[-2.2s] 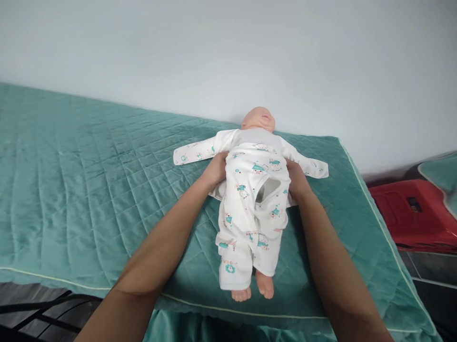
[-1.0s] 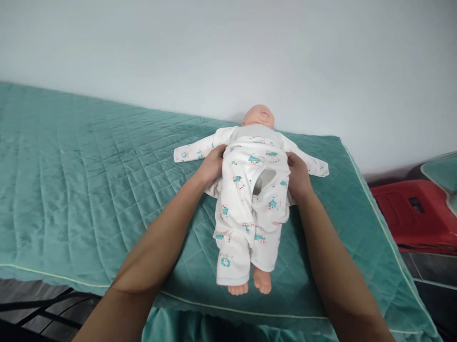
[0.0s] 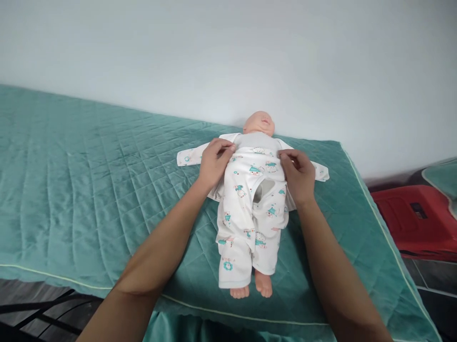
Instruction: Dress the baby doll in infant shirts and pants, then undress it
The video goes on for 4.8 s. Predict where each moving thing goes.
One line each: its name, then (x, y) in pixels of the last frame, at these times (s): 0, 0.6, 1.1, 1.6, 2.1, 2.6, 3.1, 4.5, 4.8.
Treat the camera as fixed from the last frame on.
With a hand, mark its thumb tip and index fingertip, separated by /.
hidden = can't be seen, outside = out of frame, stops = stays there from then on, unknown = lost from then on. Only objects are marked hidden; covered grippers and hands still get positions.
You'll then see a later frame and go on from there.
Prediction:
white printed infant pants: (253, 209) (252, 214) (253, 214) (253, 207) (254, 201) (250, 192) (251, 199) (254, 194) (258, 203)
left hand: (234, 149)/(236, 150) (248, 155)/(246, 161) (250, 160)/(246, 162) (245, 141)/(241, 148) (244, 137)/(242, 138) (229, 158)/(236, 152) (221, 274)/(230, 257) (265, 273)/(268, 258) (271, 283)/(278, 280)
right hand: (285, 155)/(281, 155) (263, 162)/(274, 167) (267, 161)/(271, 164) (265, 145)/(267, 150) (264, 138)/(270, 142) (281, 163)/(275, 154) (251, 274)/(249, 260) (283, 276)/(281, 277) (297, 318)/(301, 329)

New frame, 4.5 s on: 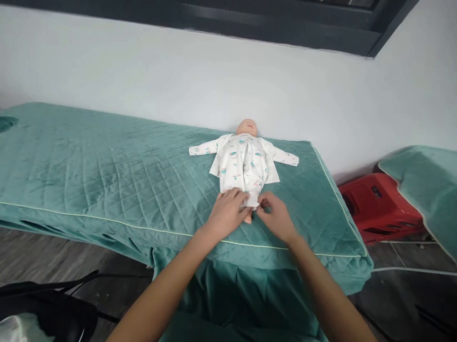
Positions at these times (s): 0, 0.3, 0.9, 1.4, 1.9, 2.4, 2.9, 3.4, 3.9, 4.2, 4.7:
left hand: (248, 207)/(250, 201) (249, 203)/(253, 202) (238, 211)/(245, 210) (235, 221)/(237, 212) (225, 221)/(227, 220) (232, 221)/(236, 220) (216, 190)/(218, 182) (232, 180)/(236, 170) (230, 173)/(233, 172) (222, 183)/(229, 184) (218, 172)/(215, 169)
right hand: (259, 208)/(257, 207) (260, 210)/(261, 211) (262, 218)/(261, 216) (262, 214)/(258, 216) (258, 181)/(254, 179) (263, 170)/(261, 162) (262, 181)/(257, 180) (256, 184)/(250, 181) (261, 183)/(258, 187) (269, 187)/(263, 191) (278, 170)/(278, 168)

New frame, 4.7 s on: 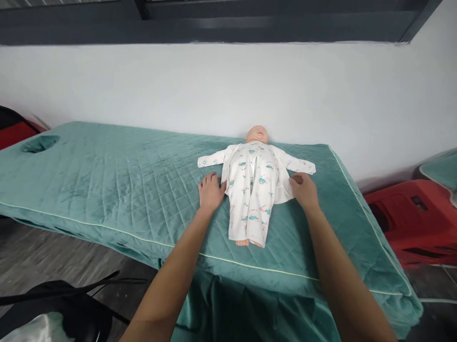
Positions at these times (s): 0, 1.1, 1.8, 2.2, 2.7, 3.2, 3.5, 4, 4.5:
white printed infant pants: (252, 189) (252, 189) (251, 193) (251, 193) (251, 194) (251, 191) (250, 192) (250, 191) (250, 204)
white printed infant shirt: (231, 157) (229, 155) (214, 152) stops
left hand: (224, 183)/(221, 180) (207, 172)/(204, 174) (242, 149)/(244, 149) (243, 151)/(240, 153) (240, 149)/(238, 153) (236, 147)/(234, 152) (238, 150)/(236, 154) (238, 150)/(238, 153) (235, 153)/(238, 150)
right hand: (290, 180)/(290, 178) (329, 169)/(329, 171) (264, 148)/(267, 152) (262, 149)/(267, 153) (264, 146)/(266, 151) (262, 145)/(265, 149) (267, 149)/(268, 155) (272, 160)/(271, 161) (273, 157)/(273, 158)

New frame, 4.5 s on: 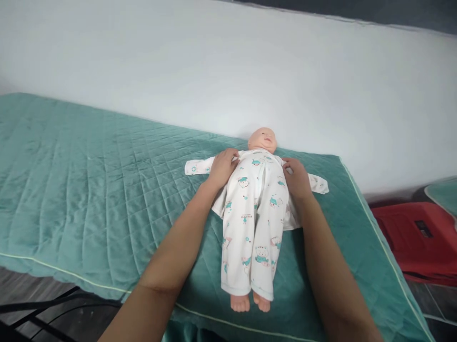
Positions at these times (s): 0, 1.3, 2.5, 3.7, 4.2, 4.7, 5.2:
white printed infant shirt: (211, 166) (272, 174) (249, 187) (258, 177) stops
left hand: (236, 162)/(240, 158) (265, 196)/(269, 197) (239, 166)/(236, 163) (267, 147)/(267, 149) (260, 151)/(263, 153) (262, 151)/(263, 153) (260, 154)/(260, 154)
right hand: (283, 170)/(282, 171) (296, 181)/(294, 184) (264, 158)/(273, 163) (271, 148)/(269, 150) (266, 152)/(262, 150) (267, 154)/(263, 151) (265, 157)/(264, 152)

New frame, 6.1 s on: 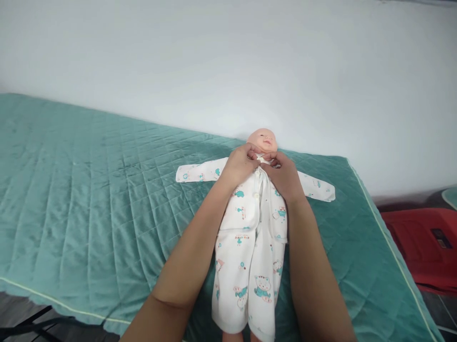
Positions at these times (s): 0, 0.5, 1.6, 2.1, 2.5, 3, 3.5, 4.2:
right hand: (262, 164)/(264, 160) (267, 163)/(264, 162) (275, 165)/(261, 162) (272, 163)/(261, 160) (269, 161)/(262, 159) (272, 163)/(264, 160) (273, 166)/(258, 162) (267, 162)/(259, 160)

